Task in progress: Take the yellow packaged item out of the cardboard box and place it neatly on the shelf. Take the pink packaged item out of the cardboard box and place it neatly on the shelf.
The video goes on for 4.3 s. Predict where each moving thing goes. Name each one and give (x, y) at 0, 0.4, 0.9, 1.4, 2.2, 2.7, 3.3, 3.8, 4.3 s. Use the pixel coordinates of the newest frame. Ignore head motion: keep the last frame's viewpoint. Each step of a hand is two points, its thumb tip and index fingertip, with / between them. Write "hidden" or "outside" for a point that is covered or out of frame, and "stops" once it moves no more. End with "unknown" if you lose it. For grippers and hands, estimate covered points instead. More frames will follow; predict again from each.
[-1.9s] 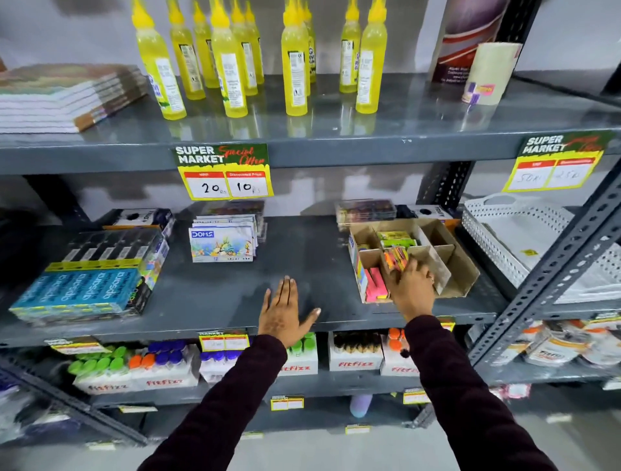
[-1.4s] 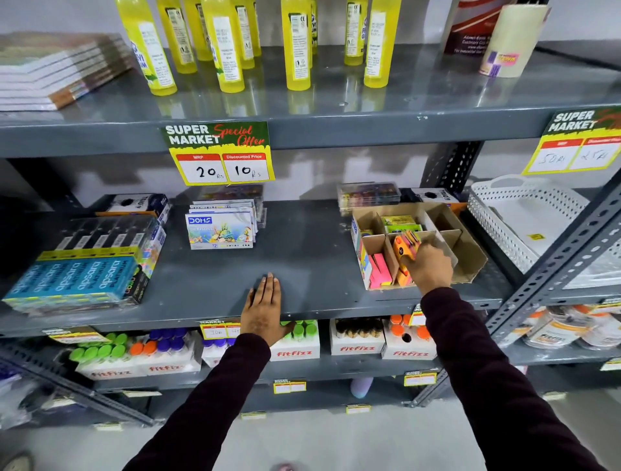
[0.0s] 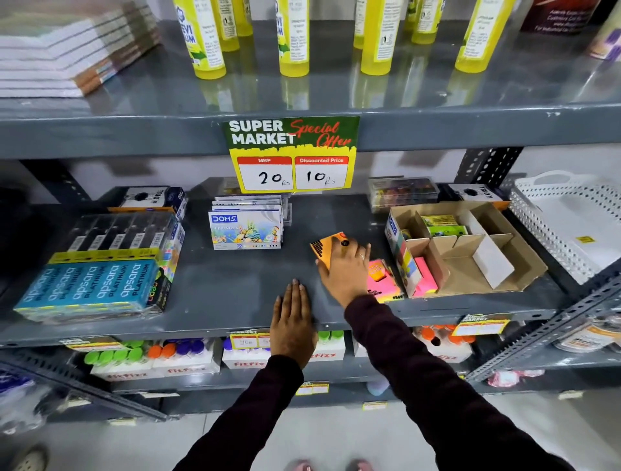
orange sticky note pack: (329, 249) (342, 234) (356, 241) stops
pink sticky note pack: (381, 280) (370, 276) (355, 272) (298, 254) (310, 259) stops
yellow sticky note pack: hidden hidden hidden (373, 280) (312, 293) (319, 299) stops
orange sticky note pack: hidden hidden hidden hidden (375, 282) (366, 275) (346, 238) (353, 241) (353, 241)
pink sticky note pack: hidden hidden hidden hidden hidden hidden (357, 285) (363, 279) (308, 254)
left hand: (313, 323)/(298, 288) (315, 321)/(299, 284) (304, 334)/(284, 289) (293, 339)/(277, 295) stops
right hand: (320, 262)/(338, 242) (336, 244)/(353, 231) (347, 280)/(366, 259) (292, 264)/(311, 247) (301, 309)/(318, 286) (354, 289)/(378, 265) (340, 250)/(362, 228) (354, 294)/(381, 272) (301, 267)/(327, 241)

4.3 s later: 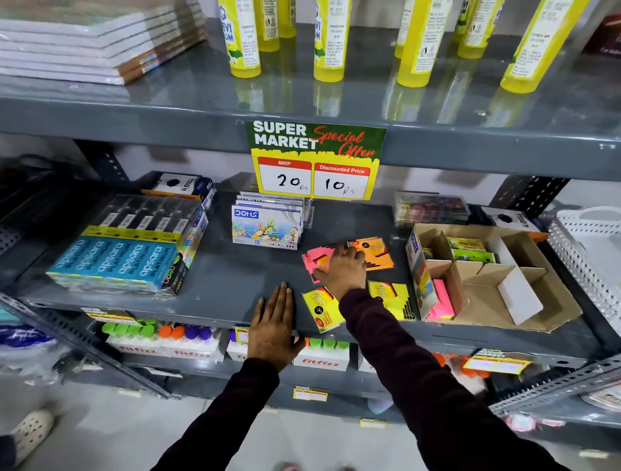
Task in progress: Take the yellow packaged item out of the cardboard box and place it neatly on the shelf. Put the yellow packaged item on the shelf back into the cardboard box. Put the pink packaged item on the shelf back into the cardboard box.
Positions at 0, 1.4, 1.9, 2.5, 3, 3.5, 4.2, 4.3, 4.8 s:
orange sticky note pack: (371, 251) (371, 251) (371, 251) (371, 251) (371, 251) (365, 247) (494, 279) (484, 285) (469, 279)
yellow sticky note pack: (391, 299) (321, 300) (419, 283) (485, 281) (483, 293) (481, 309) (481, 309) (481, 309) hidden
left hand: (301, 343)/(286, 297) (303, 333)/(284, 290) (312, 330)/(295, 288) (321, 338)/(299, 288) (319, 332)/(299, 287) (318, 331)/(298, 287) (319, 338)/(299, 290) (321, 339)/(299, 291) (320, 334)/(299, 288)
right hand: (314, 272)/(343, 249) (308, 315)/(343, 280) (400, 302)/(454, 270) (463, 286)/(490, 282) (441, 255)/(451, 247) (352, 264)/(381, 247) (469, 292)/(505, 291) (467, 291)/(489, 290) (448, 267)/(451, 257)

